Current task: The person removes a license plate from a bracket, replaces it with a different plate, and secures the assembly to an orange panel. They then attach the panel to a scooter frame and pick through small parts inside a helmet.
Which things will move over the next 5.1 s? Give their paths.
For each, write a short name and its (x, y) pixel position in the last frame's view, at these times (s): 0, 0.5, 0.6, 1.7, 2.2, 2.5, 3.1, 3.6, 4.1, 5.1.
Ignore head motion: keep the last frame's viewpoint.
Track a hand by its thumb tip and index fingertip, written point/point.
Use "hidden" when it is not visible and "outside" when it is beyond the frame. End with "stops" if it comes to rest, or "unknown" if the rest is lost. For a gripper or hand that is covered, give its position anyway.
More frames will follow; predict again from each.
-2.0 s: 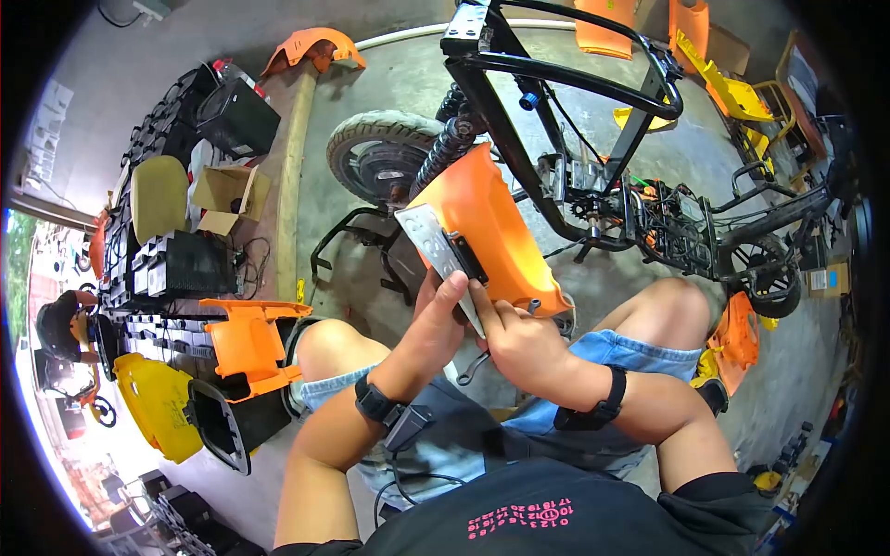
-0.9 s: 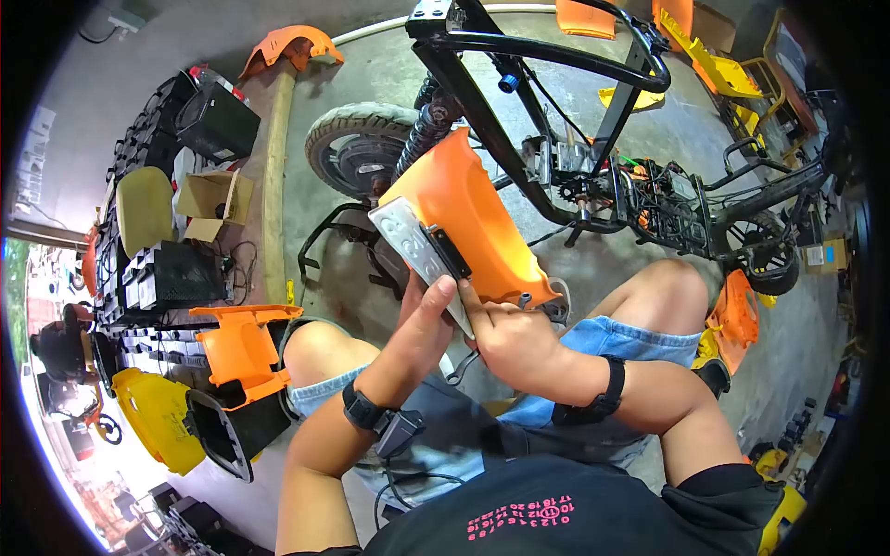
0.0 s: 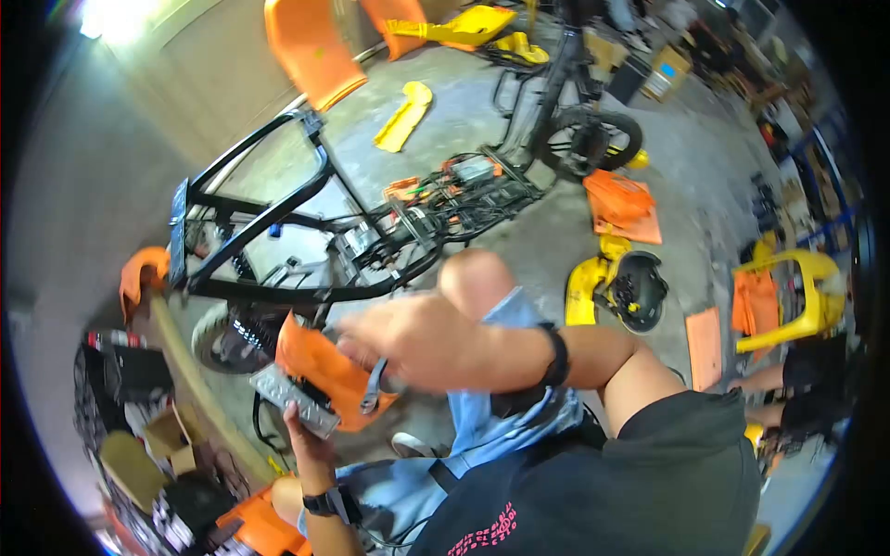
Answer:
orange panel with metal license plate and bracket: (320, 382) (340, 370) (340, 368) (311, 386) (311, 384) (313, 391) (318, 393) (306, 403) stops
metal wrench: (374, 384) hidden hidden (536, 304) (536, 304) (536, 304) hidden hidden hidden hidden
black and yellow helmet holding small parts: (636, 291) (636, 291) (636, 291) (634, 289) (636, 284) (629, 275) (549, 290) (514, 320) (513, 331) (513, 331)
small yellow plastic part: hidden (633, 305) (633, 305) hidden hidden hidden (559, 308) (525, 331) (520, 341) (520, 341)
left hand: (286, 403)/(299, 380) (304, 386)/(318, 371) (306, 388)/(320, 373) (302, 412)/(316, 404) (301, 407)/(316, 399) (300, 409)/(311, 401) (299, 414)/(311, 401) (300, 429)/(307, 415) (288, 420)/(300, 407) (285, 416)/(296, 404)
right hand: (356, 350)/(355, 325) (576, 377)/(575, 372) (563, 384)/(564, 388) (613, 316)/(624, 303) (609, 303)/(619, 304) (611, 300)/(619, 296) (556, 342)/(562, 334) (509, 371)/(514, 362) (522, 347)/(521, 343) (517, 329)/(520, 327)

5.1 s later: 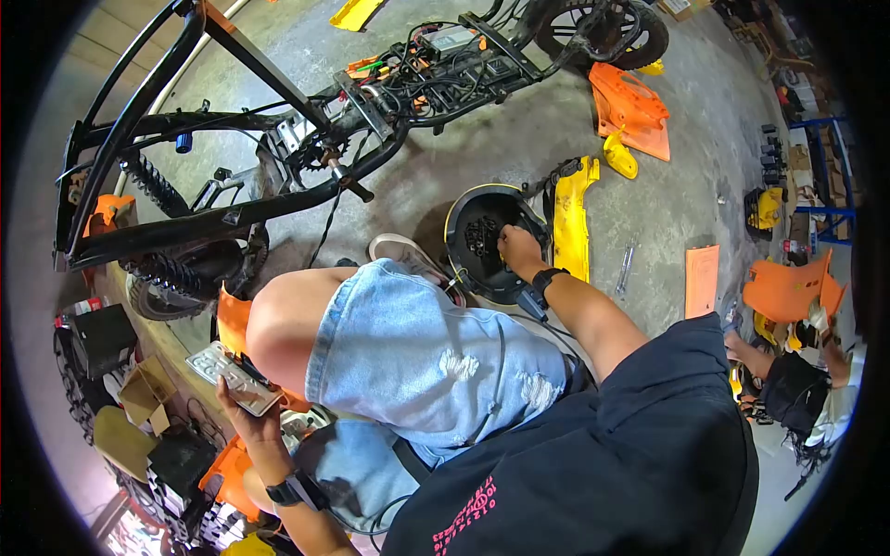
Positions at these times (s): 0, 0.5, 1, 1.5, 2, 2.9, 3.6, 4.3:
small yellow plastic part: (505, 258) (505, 258) (505, 258) (505, 258) (501, 265) (485, 264) (486, 219) (486, 219)
right hand: (502, 240)/(504, 237) (503, 235)/(500, 239) (502, 248)/(500, 251) (502, 247)/(501, 250) (501, 268)/(513, 257) (493, 266)/(497, 251) (503, 234)/(503, 234) (502, 251)/(506, 251)

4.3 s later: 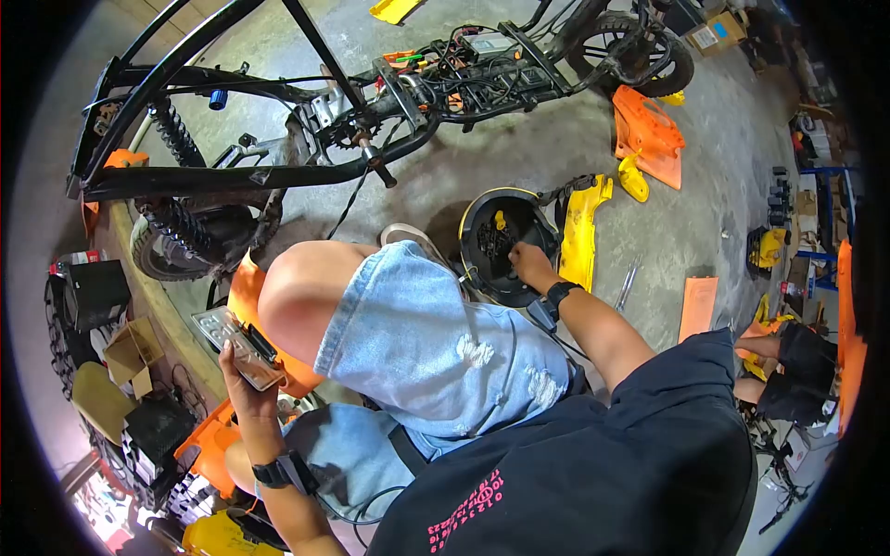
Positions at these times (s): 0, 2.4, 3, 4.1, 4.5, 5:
left hand: (226, 343)/(242, 329) (235, 385)/(215, 334) (218, 324)/(239, 318) (228, 313)/(251, 312) stops
right hand: (512, 254)/(515, 255) (526, 295)/(537, 285) (526, 265)/(526, 280) (530, 263)/(526, 254) (520, 259)/(520, 260) (506, 249)/(506, 253)

